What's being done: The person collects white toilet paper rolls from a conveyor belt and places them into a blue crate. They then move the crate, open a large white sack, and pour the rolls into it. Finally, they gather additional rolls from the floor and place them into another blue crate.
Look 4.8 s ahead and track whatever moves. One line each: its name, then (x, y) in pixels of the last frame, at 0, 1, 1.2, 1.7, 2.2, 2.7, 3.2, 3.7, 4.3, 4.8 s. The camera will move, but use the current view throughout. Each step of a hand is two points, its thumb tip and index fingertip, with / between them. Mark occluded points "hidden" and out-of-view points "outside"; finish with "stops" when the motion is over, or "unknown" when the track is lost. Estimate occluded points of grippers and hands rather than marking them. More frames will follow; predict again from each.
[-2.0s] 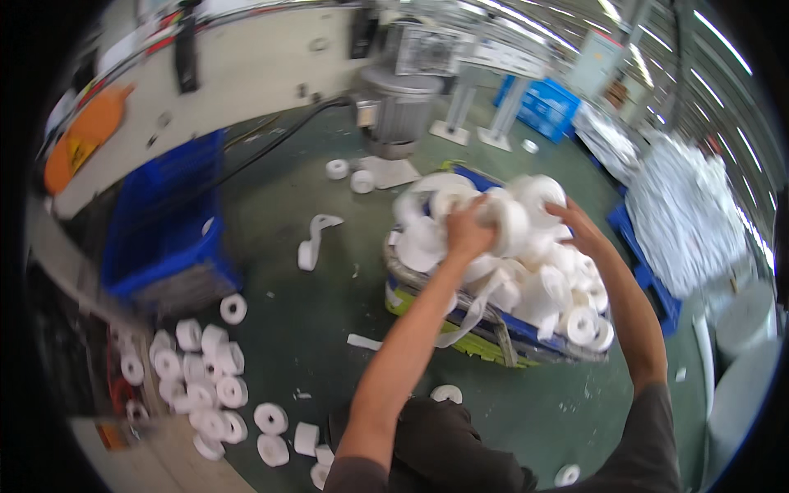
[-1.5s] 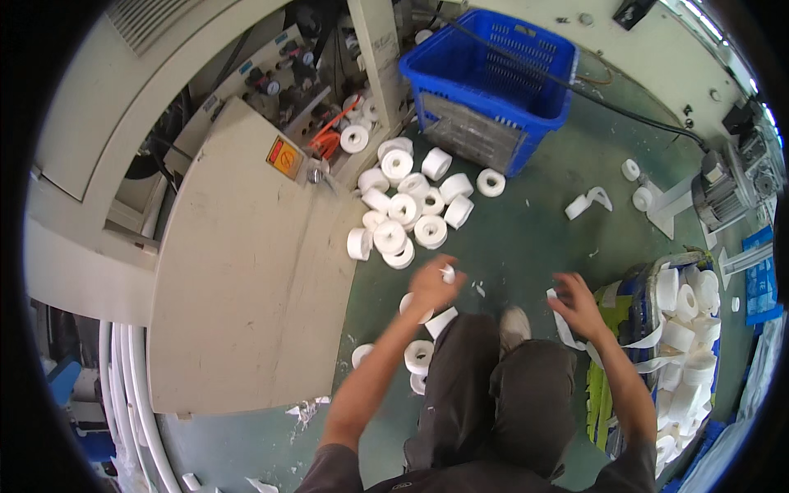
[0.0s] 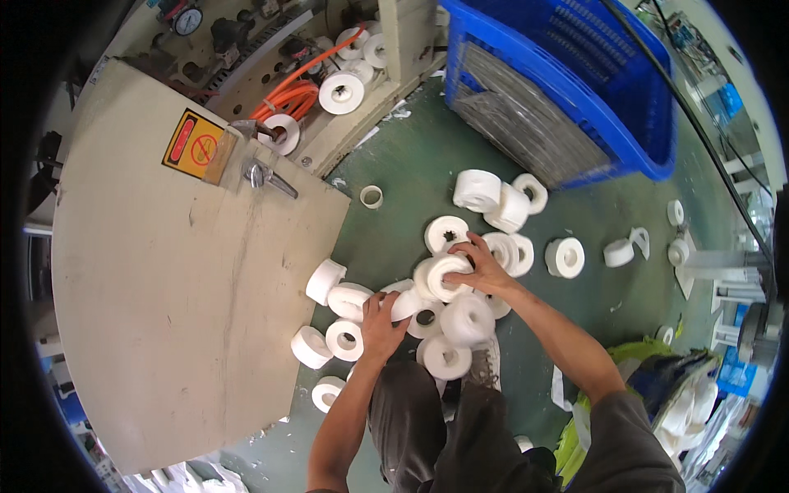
bunch of white paper rolls: hidden (518, 333) (518, 333) (477, 252) (438, 266) (425, 256) (444, 386) (690, 485) hidden hidden
bunch of white paper rolls: hidden (594, 325) (594, 325) (549, 250) (573, 308) (495, 334) (532, 345) outside hidden hidden
white paper roll with loose tail: (618, 253) (618, 253) (618, 253) (618, 253) (618, 253) (618, 253) (618, 253) (618, 253) (618, 253) (583, 226)
left hand: (408, 316)/(395, 292) outside/(658, 491) (578, 378)/(582, 368) (484, 258)/(460, 245) (440, 280)/(424, 226) (414, 266)/(398, 231) (488, 386)/(474, 332) (673, 458)/(701, 441) (622, 390)/(640, 379) (507, 230)/(490, 183)

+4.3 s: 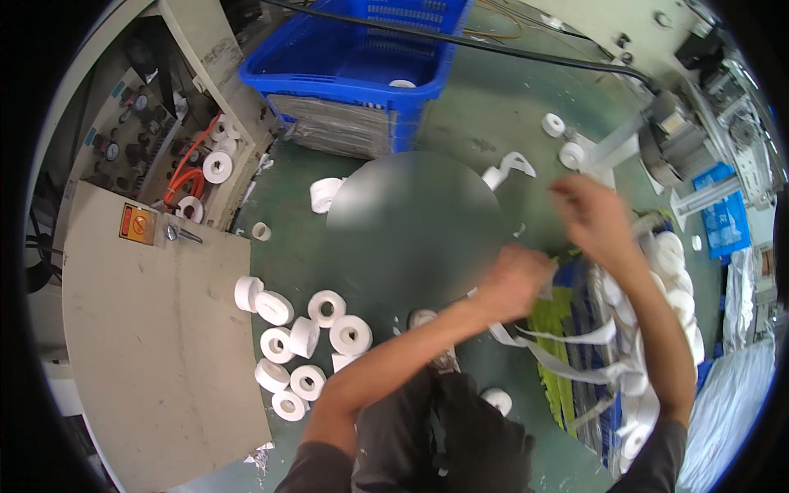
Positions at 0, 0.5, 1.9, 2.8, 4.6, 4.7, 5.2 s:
blue crate with grey and green tape: (613, 339) (613, 339) (613, 339) (613, 339) (605, 343) (594, 360) (600, 366)
pair of white paper rolls: (330, 196) (352, 193) hidden hidden hidden hidden hidden
white paper roll with loose tail: (492, 179) (464, 177) (343, 355) hidden hidden hidden hidden
bunch of white paper rolls: (302, 341) (302, 341) (312, 371) (335, 335) hidden hidden hidden
left hand: (530, 287)/(545, 267) (380, 204)/(354, 174) (328, 400)/(341, 384) (321, 361)/(334, 336) (632, 237)/(613, 216) (607, 234)/(586, 221) (621, 236)/(600, 221)
right hand: (574, 203)/(570, 186) (457, 193)/(455, 172) (344, 364)/(352, 344) (375, 330)/(378, 292) (650, 430)/(638, 439) (643, 434)/(626, 446) (652, 430)/(634, 443)

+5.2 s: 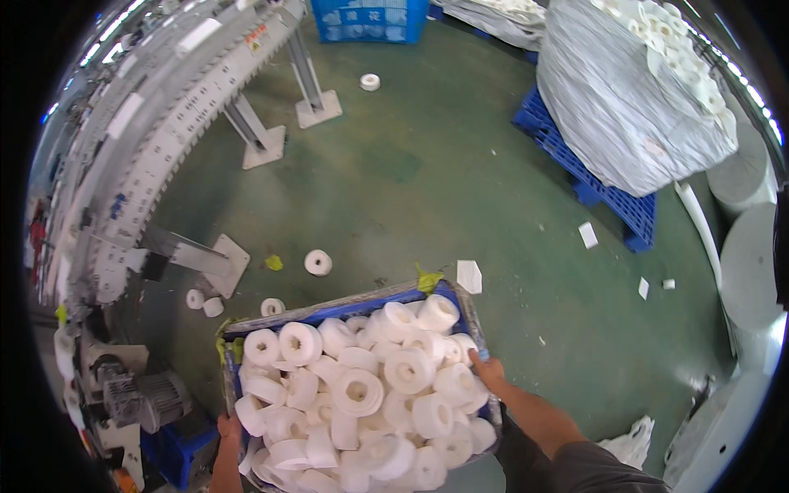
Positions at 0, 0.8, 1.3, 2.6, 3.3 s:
blue crate with grey and green tape: (357, 394) (505, 79) outside outside (557, 17)
left hand: (235, 405)/(229, 407) (124, 206)/(149, 231) outside outside outside
right hand: (473, 352)/(480, 367) (656, 25)/(644, 54) outside outside outside

